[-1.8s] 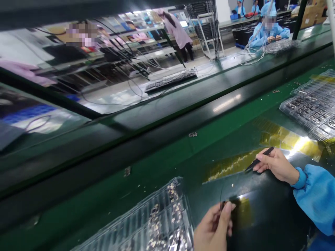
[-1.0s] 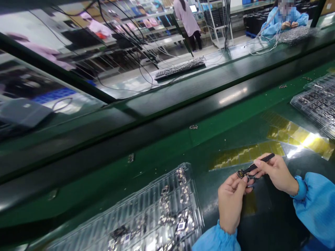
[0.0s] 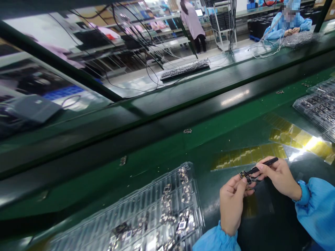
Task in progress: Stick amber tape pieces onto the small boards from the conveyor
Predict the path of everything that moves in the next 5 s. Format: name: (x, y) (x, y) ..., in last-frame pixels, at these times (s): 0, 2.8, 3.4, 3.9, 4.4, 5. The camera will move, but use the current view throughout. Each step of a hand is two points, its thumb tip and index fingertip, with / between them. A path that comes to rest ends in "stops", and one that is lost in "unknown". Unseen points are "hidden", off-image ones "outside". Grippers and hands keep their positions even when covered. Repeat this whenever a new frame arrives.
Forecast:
black tweezers: (261, 166) (266, 170) (261, 174) (263, 173) (269, 157) (264, 167)
small black circuit board: (247, 177) (204, 130) stops
small black circuit board: (187, 130) (253, 224) (264, 215) (262, 214) (235, 192) (244, 180)
left hand: (247, 177)/(249, 174) (245, 229)/(252, 227) (255, 218)/(261, 216) (255, 219)/(261, 216) (238, 195)/(238, 191) (250, 183)/(247, 178)
right hand: (257, 165)/(257, 167) (259, 173)/(259, 174) (255, 179)/(258, 178) (256, 177)/(259, 176) (265, 154)/(265, 156) (259, 166)/(259, 169)

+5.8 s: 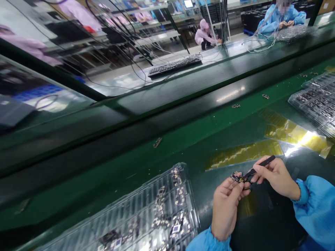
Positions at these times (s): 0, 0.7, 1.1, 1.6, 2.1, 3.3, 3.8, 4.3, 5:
black tweezers: (260, 167) (260, 167) (261, 166) (261, 165) (262, 171) (263, 168) (253, 166) (256, 164) (253, 186)
small black circuit board: (239, 178) (240, 177) (240, 177) (240, 178) (239, 180) (159, 149) hidden hidden (130, 166)
small black circuit board: (236, 106) (236, 106) (236, 106) (236, 106) (236, 106) (236, 106) (216, 116) (243, 102) (248, 188)
left hand: (245, 181)/(242, 176) (243, 180)/(243, 182) (243, 180)/(243, 182) (244, 180)/(244, 182) (244, 181)/(244, 186) (154, 148)/(155, 150) (201, 126)/(197, 124) (196, 118)/(192, 120) (254, 197)/(250, 202)
right hand: (253, 166)/(254, 169) (254, 167)/(255, 169) (255, 165)/(256, 167) (255, 165)/(255, 168) (255, 173)/(254, 174) (256, 171)/(252, 171) (247, 170)/(248, 164) (248, 171)/(251, 168) (247, 191)/(250, 196)

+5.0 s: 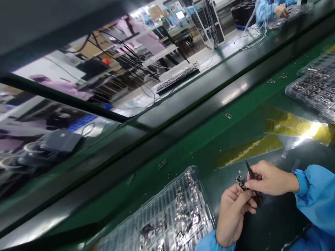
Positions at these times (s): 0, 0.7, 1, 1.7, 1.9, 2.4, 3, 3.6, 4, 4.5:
black tweezers: (253, 180) (259, 168) (258, 168) (260, 155) (261, 158) (258, 161) (259, 162) (259, 166) (261, 170) (265, 159)
small black circuit board: (241, 183) (263, 214) (261, 203) (233, 194) (235, 177) (236, 175) (236, 175) (236, 178) (238, 179) (236, 184)
left hand: (254, 190)/(252, 195) (265, 220)/(271, 216) (265, 211)/(267, 210) (245, 194)/(248, 191) (246, 180)/(246, 176) (248, 177)/(246, 173) (247, 176)/(247, 174) (248, 177)/(248, 178) (248, 178)/(248, 179) (248, 181)/(247, 183)
right hand: (248, 185)/(251, 189) (253, 176)/(255, 173) (250, 177)/(255, 173) (254, 156)/(257, 159) (253, 158)/(256, 159) (250, 164)/(253, 166) (250, 166)/(253, 167) (250, 169)/(252, 170) (255, 173)/(252, 172) (258, 162)/(255, 161)

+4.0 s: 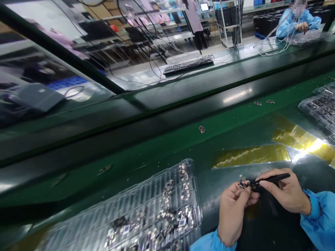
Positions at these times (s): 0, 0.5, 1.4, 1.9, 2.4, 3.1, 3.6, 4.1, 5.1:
black tweezers: (270, 180) (275, 169) (267, 178) (271, 171) (275, 165) (265, 180) (266, 179) (275, 159) (264, 170)
small black circuit board: (247, 185) (245, 190) hidden hidden hidden (159, 149) stops
small black circuit board: (202, 129) (202, 129) hidden hidden (204, 124) (267, 235) (265, 231) (235, 191) (247, 181)
left hand: (252, 186)/(250, 187) (253, 189)/(250, 191) (188, 137)/(181, 139) unknown
right hand: (263, 182)/(259, 180) (268, 171)/(264, 169) (259, 181)/(254, 180) (259, 185)/(252, 187) (262, 177)/(259, 175) (259, 187)/(261, 185) (258, 185)/(262, 185) (269, 158)/(268, 162) (256, 170)/(256, 173)

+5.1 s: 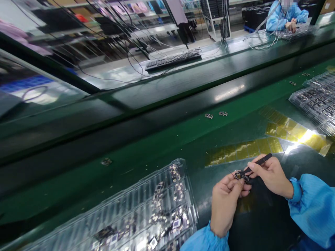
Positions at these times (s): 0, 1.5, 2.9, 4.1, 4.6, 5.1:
black tweezers: (257, 164) (261, 176) hidden (257, 175) (262, 158) (259, 161)
small black circuit board: (242, 176) (218, 181) hidden (135, 155) stops
small black circuit board: (209, 116) (209, 116) (157, 109) (262, 220) (238, 212) (239, 175)
left hand: (246, 179)/(245, 174) (213, 176)/(213, 172) (158, 93)/(163, 97) (257, 227)/(259, 226) (238, 223)/(244, 214) (242, 178)/(240, 174)
right hand: (249, 164)/(250, 167) (256, 179)/(252, 172) (256, 180)/(250, 173) (252, 181)/(255, 181) (254, 158)/(258, 162) (253, 162)/(254, 163)

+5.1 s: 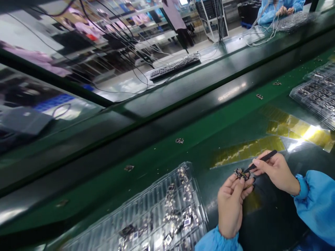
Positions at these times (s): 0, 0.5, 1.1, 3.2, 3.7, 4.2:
black tweezers: (260, 161) (259, 165) (259, 165) (261, 173) (263, 164) (262, 173)
small black circuit board: (242, 174) (240, 175) (239, 175) (167, 139) stops
small black circuit board: (180, 141) (180, 141) (180, 141) hidden hidden (269, 226)
right hand: (253, 162)/(255, 163) (251, 166)/(253, 168) (251, 166)/(253, 168) (256, 172)/(251, 174) (255, 167)/(253, 168) (257, 180)/(259, 180)

